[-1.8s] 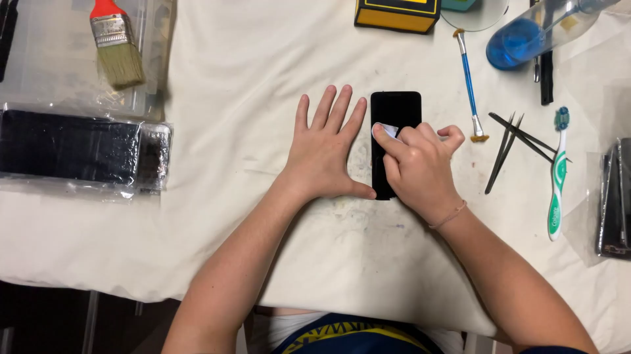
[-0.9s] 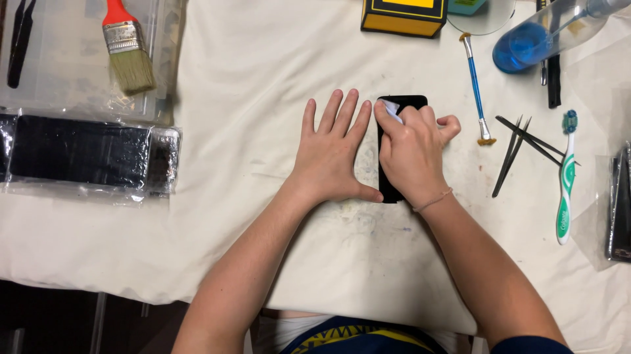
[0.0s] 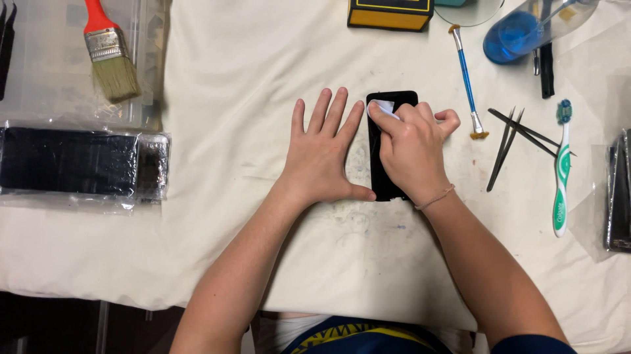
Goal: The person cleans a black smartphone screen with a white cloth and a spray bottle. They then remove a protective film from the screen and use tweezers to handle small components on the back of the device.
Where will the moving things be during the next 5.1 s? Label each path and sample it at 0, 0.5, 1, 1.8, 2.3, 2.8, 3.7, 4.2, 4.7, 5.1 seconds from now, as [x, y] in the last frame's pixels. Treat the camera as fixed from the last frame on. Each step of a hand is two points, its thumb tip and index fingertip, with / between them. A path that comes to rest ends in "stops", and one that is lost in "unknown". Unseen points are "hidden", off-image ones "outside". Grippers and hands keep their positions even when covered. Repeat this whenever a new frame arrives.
small white cloth: [385, 107] [385, 98] [393, 102] [394, 100] [410, 97] [416, 101] [422, 102] [423, 113] [421, 118] [429, 123]
right hand: [381, 126]/[371, 109] [378, 114]/[368, 98] [392, 122]/[377, 105] [390, 117]/[375, 100] [405, 114]/[392, 97] [411, 118]/[399, 102] [422, 115]/[408, 107] [419, 129]/[407, 116] [422, 130]/[411, 120] [428, 135]/[416, 122]

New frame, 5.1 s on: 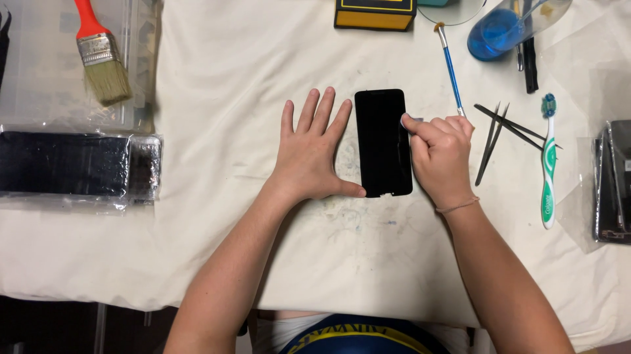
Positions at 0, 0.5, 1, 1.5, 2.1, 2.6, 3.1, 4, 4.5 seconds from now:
small white cloth: [416, 120] [411, 128] [414, 130] [410, 141] [413, 151] [415, 163] [414, 161] [416, 189] [408, 191]
right hand: [416, 132]/[404, 120] [412, 140]/[399, 127] [414, 145]/[403, 124] [414, 159]/[402, 136] [412, 166]/[402, 142] [411, 180]/[400, 159] [414, 179]/[401, 156] [413, 206]/[406, 186] [402, 207]/[395, 190]

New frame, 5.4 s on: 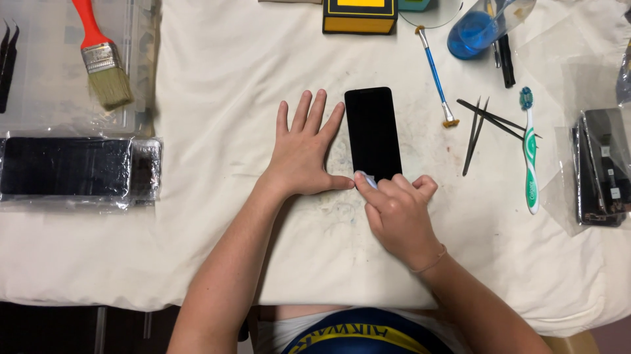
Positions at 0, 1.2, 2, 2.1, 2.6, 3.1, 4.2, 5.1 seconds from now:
small white cloth: [369, 180] [364, 168] [357, 131] [352, 109] [355, 114] [371, 175] [377, 161] [364, 87]
left hand: [355, 187]/[341, 105] [341, 127]/[326, 98] [325, 110]/[313, 92] [329, 118]/[309, 91] [337, 136]/[320, 84] [318, 133]/[329, 110] [362, 195]/[349, 103] [362, 193]/[336, 99]
right hand: [370, 197]/[356, 179] [388, 196]/[367, 174] [361, 153]/[346, 133] [358, 133]/[343, 112] [361, 141]/[346, 118] [381, 202]/[359, 177] [385, 192]/[368, 162] [376, 116]/[364, 83]

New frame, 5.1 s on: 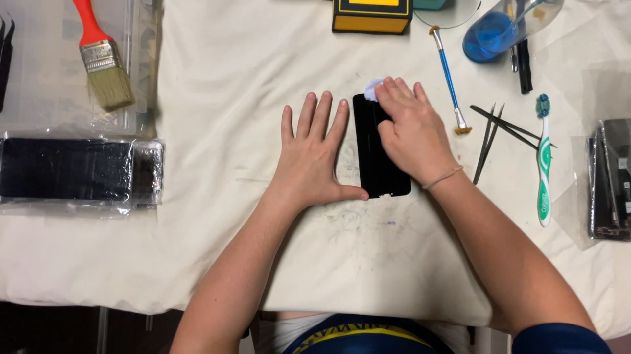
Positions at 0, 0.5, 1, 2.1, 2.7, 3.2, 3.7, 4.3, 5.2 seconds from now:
small white cloth: [375, 90] [386, 96] [391, 159] [354, 138] [390, 222] [391, 229] [329, 130] [337, 126] [331, 136]
clear spray bottle with blue liquid: [509, 27] [509, 27] [509, 27] [509, 27] [509, 27] [524, 18] [434, 220] [440, 213] [528, 34]
left hand: [369, 200]/[345, 102] [371, 200]/[339, 101] [370, 200]/[343, 101] [375, 175]/[334, 83] [349, 161]/[346, 131] [378, 226]/[382, 225] [319, 133]/[329, 126] [334, 131]/[335, 124] [339, 135]/[330, 137]
right hand: [386, 120]/[374, 86] [398, 137]/[390, 94] [409, 203]/[393, 154] [377, 180]/[356, 135] [433, 219]/[405, 183] outside [418, 199]/[399, 180] [425, 187]/[405, 162] [533, 29]/outside

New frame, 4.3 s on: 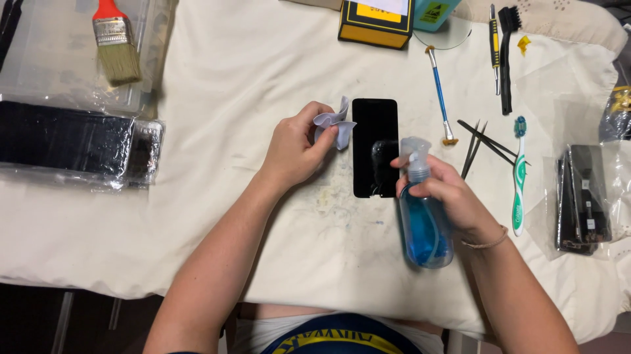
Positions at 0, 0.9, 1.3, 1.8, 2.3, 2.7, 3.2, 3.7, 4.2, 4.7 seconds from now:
small white cloth: [336, 124] [330, 133] [358, 161] [456, 161] [392, 148] [378, 149] [376, 183] [368, 177] [362, 179] [363, 142]
clear spray bottle with blue liquid: [425, 216] [509, 62] stops
left hand: [333, 130]/[334, 123] [338, 133]/[329, 134] [362, 166]/[353, 156] [364, 159]/[365, 147] [350, 141]/[346, 127] [348, 142]/[347, 130] [346, 142]/[349, 131] [340, 132]/[346, 131] [299, 96]/[322, 102] [300, 98]/[324, 103]
right hand: [413, 190]/[396, 166] [515, 55]/[630, 42] [374, 165]/[374, 164] [495, 128]/[471, 139] [398, 150]/[395, 145] [389, 160]/[378, 148] [375, 198]/[366, 182] [372, 190]/[361, 181] [370, 189]/[353, 180] [369, 148]/[355, 144]

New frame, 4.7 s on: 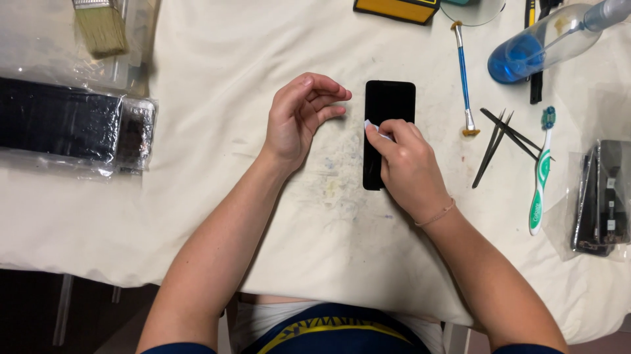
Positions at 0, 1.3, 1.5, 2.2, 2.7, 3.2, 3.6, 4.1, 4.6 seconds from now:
small white cloth: [377, 131] [391, 96] [376, 98] [382, 94] [408, 85] [411, 90] [410, 99] [408, 110] [412, 126]
left hand: [310, 79]/[336, 86] [309, 79]/[336, 87] [309, 79]/[336, 87] [310, 81]/[337, 88] [309, 82]/[336, 88] [309, 81]/[336, 89] [365, 128]/[362, 108] [366, 189]/[371, 114] [365, 192]/[371, 117]
right hand: [383, 137]/[367, 132] [394, 106]/[376, 93] [382, 108]/[363, 97] [387, 105]/[365, 93] [416, 99]/[398, 84] [417, 107]/[401, 91] [425, 107]/[409, 92] [417, 127]/[400, 111] [422, 143]/[405, 126]

